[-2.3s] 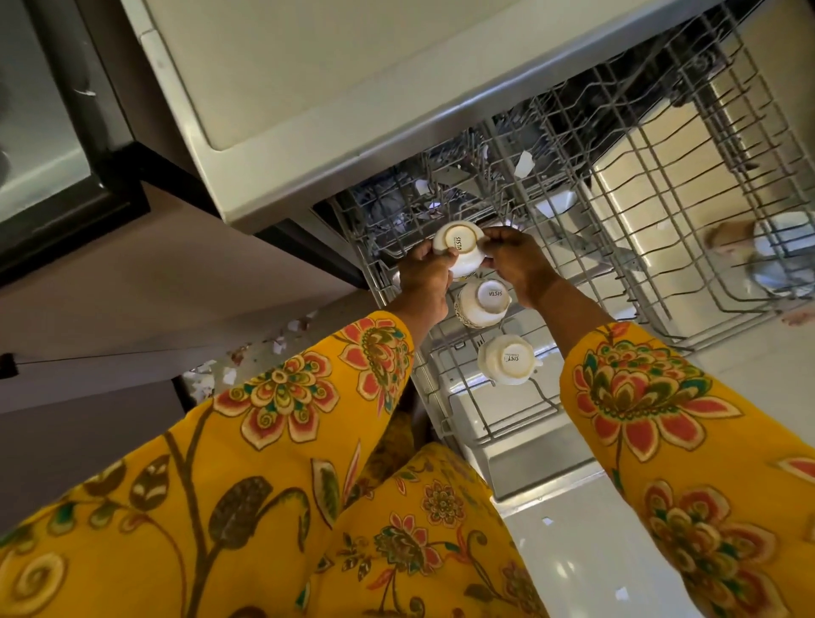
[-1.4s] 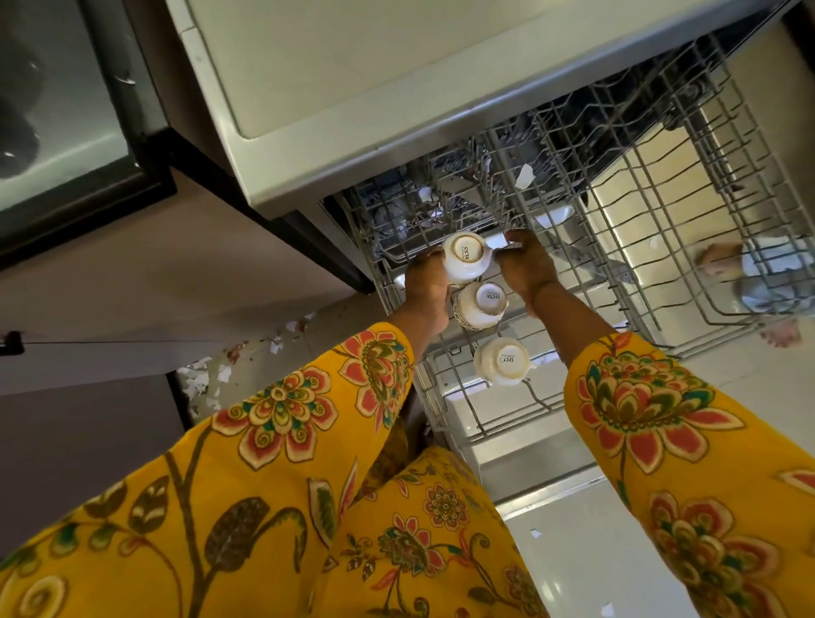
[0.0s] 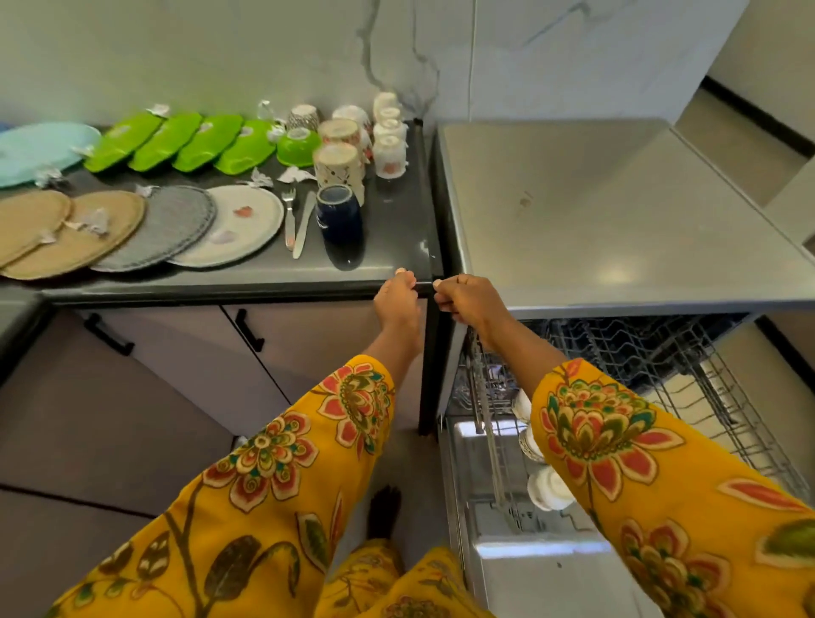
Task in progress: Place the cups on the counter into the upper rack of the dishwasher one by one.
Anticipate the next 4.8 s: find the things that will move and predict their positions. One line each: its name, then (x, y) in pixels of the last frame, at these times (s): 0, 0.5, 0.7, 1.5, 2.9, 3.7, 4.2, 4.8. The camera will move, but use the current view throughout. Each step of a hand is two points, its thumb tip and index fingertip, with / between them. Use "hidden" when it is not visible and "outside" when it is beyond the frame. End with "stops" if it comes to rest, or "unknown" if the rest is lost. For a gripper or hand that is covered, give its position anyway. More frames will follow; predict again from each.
white teacup with pink motif: (390, 157) (390, 157) (390, 157) (387, 150) (512, 304) (549, 360) (538, 349) (527, 359)
left hand: (412, 277)/(419, 281) (388, 196)/(398, 200) (374, 177)/(381, 185) (376, 149)/(375, 154) (508, 310)/(494, 299) (534, 364)/(540, 356) (523, 370)/(539, 351) (514, 371)/(523, 358)
right hand: (434, 282)/(430, 292) (412, 190)/(409, 197) (407, 171)/(419, 179) (397, 139)/(389, 144) (532, 299)/(536, 296) (564, 365)/(568, 359) (561, 362)/(550, 348) (546, 372)/(539, 356)

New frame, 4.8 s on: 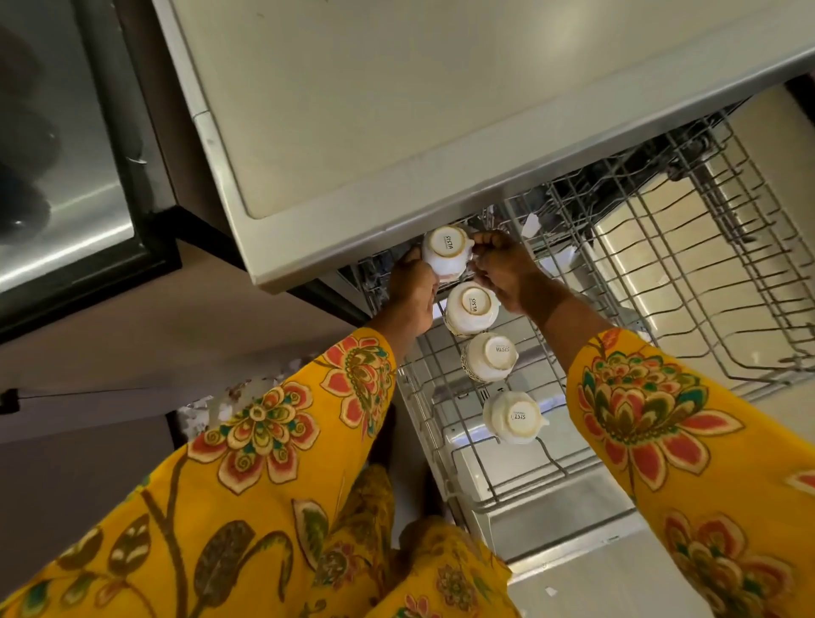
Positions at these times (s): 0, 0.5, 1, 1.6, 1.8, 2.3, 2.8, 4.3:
left hand: (432, 277)/(442, 248) (437, 269)/(449, 256) (441, 270)/(448, 260) (430, 279)/(431, 254) (423, 278)/(430, 255) (325, 340)/(347, 342) outside/(64, 288) outside
right hand: (478, 265)/(463, 243) (474, 261)/(459, 256) (481, 265)/(474, 259) (478, 255)/(471, 255) (460, 265)/(460, 265) (361, 353)/(363, 372) (55, 282)/(139, 325) outside

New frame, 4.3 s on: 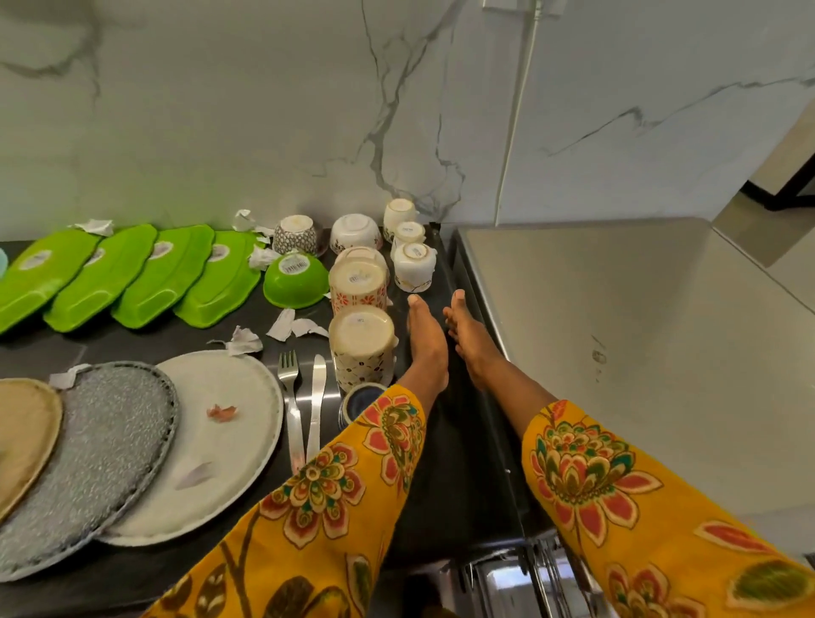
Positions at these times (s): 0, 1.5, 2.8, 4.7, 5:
white teacup with patterned rim: (414, 266) (459, 361) (718, 613) (589, 501) (582, 499)
left hand: (415, 294)/(421, 300) (433, 348)/(453, 346) outside/(668, 575) (585, 502)/(586, 493) (578, 508)/(566, 494)
right hand: (455, 291)/(444, 304) (486, 338)/(463, 347) outside/(751, 588) (608, 501)/(597, 494) (600, 503)/(587, 499)

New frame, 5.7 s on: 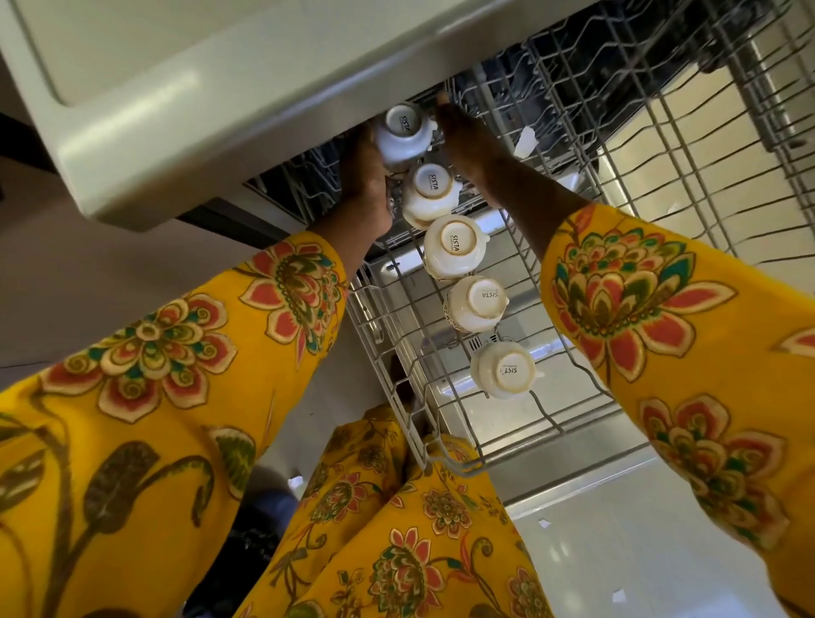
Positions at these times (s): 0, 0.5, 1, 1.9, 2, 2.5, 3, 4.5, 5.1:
left hand: (372, 126)/(393, 128) (366, 151)/(388, 140) (229, 232)/(306, 228) unknown
right hand: (441, 98)/(440, 102) (460, 126)/(473, 111) (299, 269)/(324, 281) unknown

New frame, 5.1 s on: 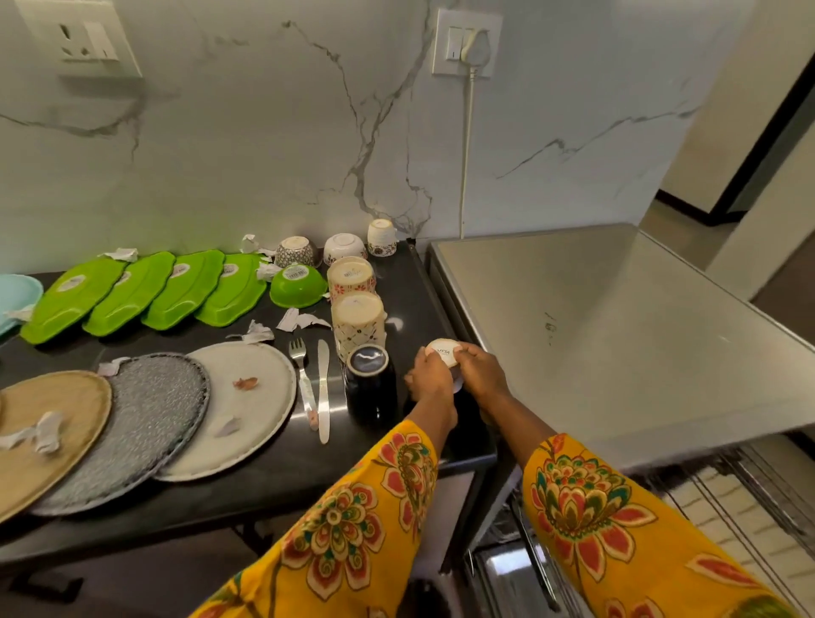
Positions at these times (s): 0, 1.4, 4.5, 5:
white cup with blue motif: (444, 359) (686, 536) hidden hidden
left hand: (429, 351)/(428, 347) (679, 527)/(665, 511) unknown
right hand: (459, 353)/(451, 347) (720, 540)/(689, 523) unknown

